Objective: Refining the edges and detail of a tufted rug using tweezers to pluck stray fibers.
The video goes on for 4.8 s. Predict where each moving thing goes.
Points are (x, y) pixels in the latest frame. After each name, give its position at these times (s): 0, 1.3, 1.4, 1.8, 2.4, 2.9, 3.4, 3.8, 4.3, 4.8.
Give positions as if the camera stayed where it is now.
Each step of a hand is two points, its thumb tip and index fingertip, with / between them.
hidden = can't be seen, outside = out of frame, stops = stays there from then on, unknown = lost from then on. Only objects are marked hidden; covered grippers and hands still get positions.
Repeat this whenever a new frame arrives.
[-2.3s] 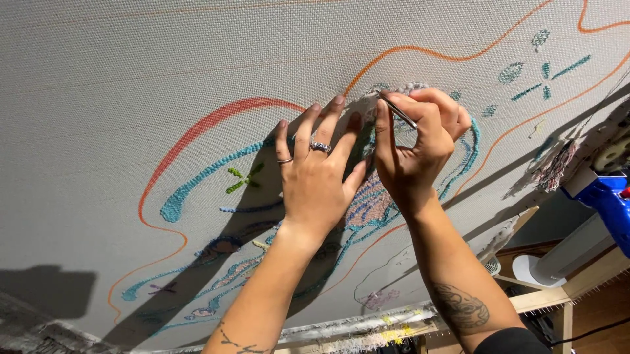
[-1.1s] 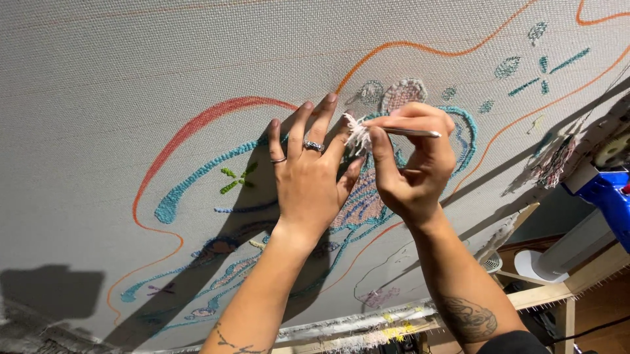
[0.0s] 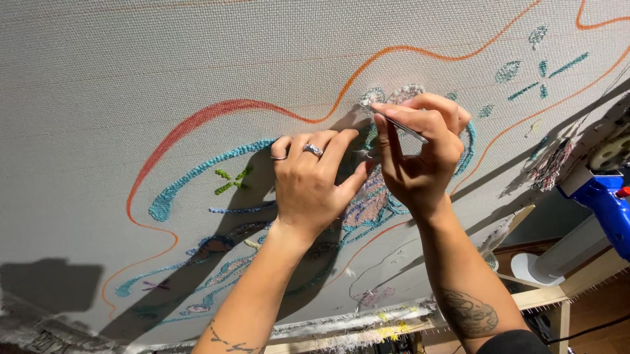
metal tweezers: (402, 126) (403, 137) (405, 127) (402, 130) (401, 141) (398, 133) (397, 112) (399, 136) (444, 143) (448, 179)
white yarn tuft: (367, 101) (360, 114) (368, 102) (366, 105) (363, 110) (364, 105) (372, 89) (363, 141) hidden hidden
left hand: (367, 159)/(358, 129) (367, 139)/(355, 114) (367, 138)/(355, 113) (368, 142)/(355, 116) (367, 142)/(354, 118) (366, 144)/(354, 118) (369, 141)/(354, 118) (363, 146)/(366, 125) (371, 160)/(353, 127) (385, 188)/(372, 188)
right hand: (376, 112)/(385, 114) (371, 122)/(385, 122) (378, 111)/(390, 112) (374, 112)/(386, 113) (371, 122)/(388, 124) (373, 114)/(387, 116) (377, 94)/(385, 100) (372, 133)/(383, 132) (416, 133)/(431, 133) (422, 176)/(432, 173)

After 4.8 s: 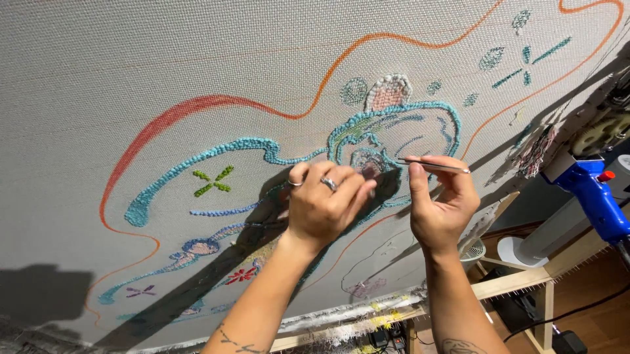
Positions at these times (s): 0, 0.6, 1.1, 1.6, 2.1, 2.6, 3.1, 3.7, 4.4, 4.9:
metal tweezers: (434, 166) (429, 203) (434, 214) (452, 213) (442, 209) (478, 171) (425, 133) (464, 123) (454, 107) (428, 123)
left hand: (374, 178)/(361, 179) (350, 207)/(335, 186) (336, 213)/(330, 205) (365, 213)/(351, 209) (357, 244)/(355, 252) (363, 210)/(343, 190) (371, 138)/(333, 86) (374, 133)/(337, 77) (380, 156)/(353, 110) (399, 167)/(392, 124)
right hand: (409, 164)/(419, 161) (410, 200)/(416, 194) (414, 213)/(418, 206) (437, 215)/(439, 208) (429, 216)/(430, 206) (455, 172)/(457, 161) (408, 133)/(416, 118) (436, 120)/(442, 105) (432, 101)/(440, 85) (410, 115)/(419, 105)

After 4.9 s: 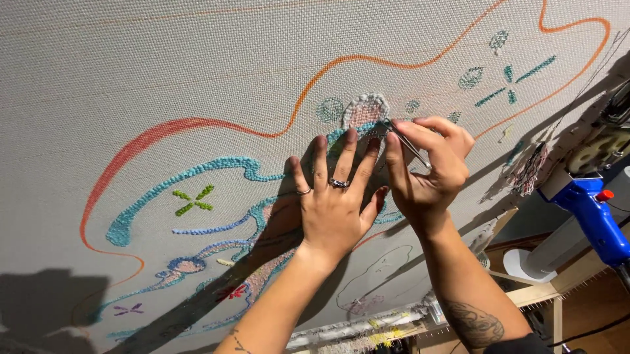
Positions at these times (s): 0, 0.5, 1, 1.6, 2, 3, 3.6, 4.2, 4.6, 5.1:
metal tweezers: (408, 146) (413, 145) (404, 154) (426, 159) (416, 148) (411, 139) (412, 148) (414, 146) (419, 141) (437, 148)
left hand: (385, 187)/(375, 144) (379, 190)/(377, 146) (385, 192)/(376, 148) (386, 188)/(380, 145) (382, 191)/(373, 162) (382, 193)/(376, 149) (380, 194)/(373, 149) (381, 195)/(373, 145) (383, 195)/(372, 148) (385, 194)/(373, 152)
right hand: (390, 136)/(398, 127) (390, 135)/(394, 126) (386, 143)/(394, 134) (412, 147)/(412, 142) (397, 139)/(404, 130) (395, 128)/(399, 122) (394, 134)/(400, 127) (397, 131)/(403, 125) (393, 129)/(399, 121) (409, 138)/(419, 127)

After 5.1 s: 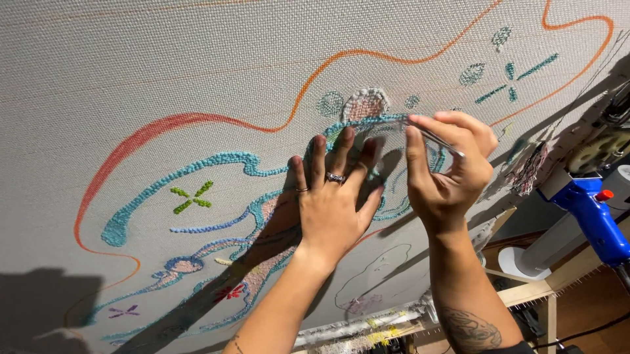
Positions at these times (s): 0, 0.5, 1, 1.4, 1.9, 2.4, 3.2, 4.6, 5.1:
metal tweezers: (435, 140) (416, 128) (404, 138) (402, 125) (412, 137) (413, 137) (410, 142) (400, 137) (396, 147)
left hand: (383, 188)/(372, 147) (382, 189)/(372, 142) (379, 190)/(371, 144) (375, 194)/(365, 152) (370, 186)/(352, 141) (370, 187)/(351, 148) (368, 191)/(351, 152) stops
right hand: (408, 130)/(418, 119) (396, 119)/(400, 110) (390, 127)/(396, 121) (386, 114)/(390, 108) (394, 121)/(401, 114) (393, 123)/(395, 117) (389, 129)/(391, 121) (385, 121)/(386, 119) (384, 133)/(387, 132)

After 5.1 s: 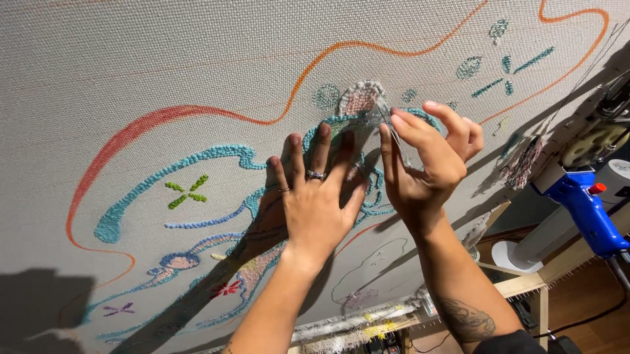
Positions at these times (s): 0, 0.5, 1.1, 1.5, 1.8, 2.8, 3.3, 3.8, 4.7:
metal tweezers: (396, 139) (408, 137) (402, 129) (436, 151) (453, 135) (401, 120) (406, 134) (405, 157) (388, 128)
left hand: (365, 185)/(352, 142) (365, 183)/(349, 137) (367, 185)/(351, 144) (371, 171)/(352, 138) (387, 100)/(380, 79) (370, 129)/(350, 113) (363, 130)/(346, 110) (364, 134)/(345, 108) (362, 142)/(344, 110)
right hand: (384, 125)/(387, 123) (392, 123)/(392, 117) (386, 116)/(389, 112) (408, 138)/(416, 128) (421, 131)/(433, 117) (382, 104)/(384, 102) (382, 116)/(389, 117) (375, 137)/(382, 140) (370, 112)/(377, 110)

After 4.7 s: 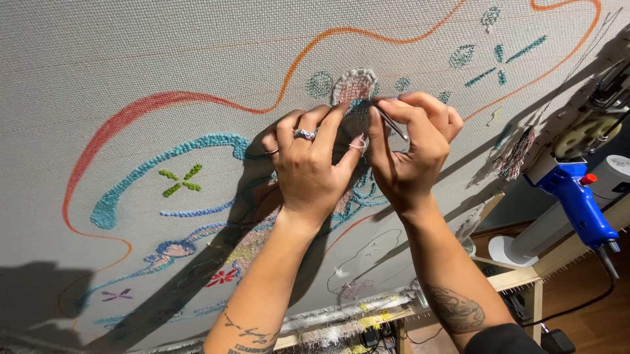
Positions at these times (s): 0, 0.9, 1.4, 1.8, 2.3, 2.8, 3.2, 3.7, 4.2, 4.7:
metal tweezers: (391, 122) (403, 120) (395, 120) (412, 142) (404, 131) (392, 117) (430, 137) (398, 111) (405, 114) (430, 144)
right hand: (373, 106)/(380, 104) (383, 103)/(388, 103) (376, 104)/(383, 105) (385, 118)/(394, 121) (385, 109)/(387, 110) (376, 99)/(380, 100) (407, 118)/(412, 115) (380, 102)/(386, 96) (383, 105)/(391, 99) (404, 124)/(409, 122)

